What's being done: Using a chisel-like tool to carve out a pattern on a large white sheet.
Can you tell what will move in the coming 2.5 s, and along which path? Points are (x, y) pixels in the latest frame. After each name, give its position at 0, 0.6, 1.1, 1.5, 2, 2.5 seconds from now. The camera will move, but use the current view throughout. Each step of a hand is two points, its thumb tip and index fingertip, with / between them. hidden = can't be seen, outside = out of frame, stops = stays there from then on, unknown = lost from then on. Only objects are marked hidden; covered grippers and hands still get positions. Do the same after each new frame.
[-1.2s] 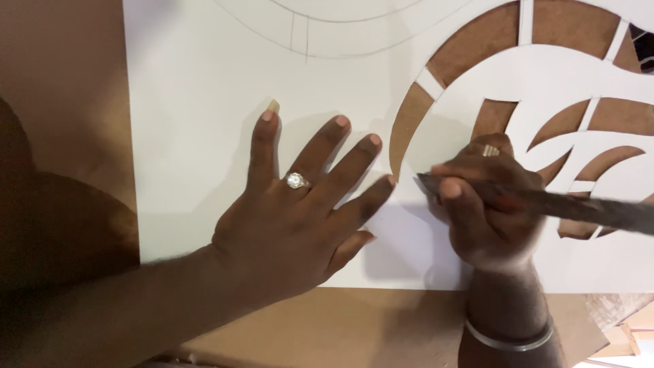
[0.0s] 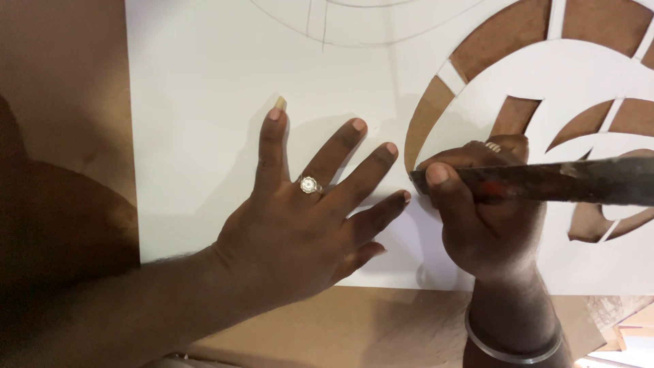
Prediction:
long dark metal chisel blade: (542, 182) (545, 171) (545, 201) (567, 285) (544, 333) (533, 351)
large white sheet with cut-out pattern: (429, 97) (429, 97) (429, 97) (429, 97) (488, 80) (494, 70)
left hand: (384, 255)/(399, 191) (378, 253)/(398, 192) (378, 252)/(394, 188) (374, 273)/(411, 201) (330, 300)/(348, 258) (359, 224)/(399, 137)
right hand: (436, 166)/(429, 175) (423, 176)/(430, 179) (435, 182)/(434, 184) (466, 215)/(461, 199) (467, 240)/(466, 222) (468, 269)/(470, 249)

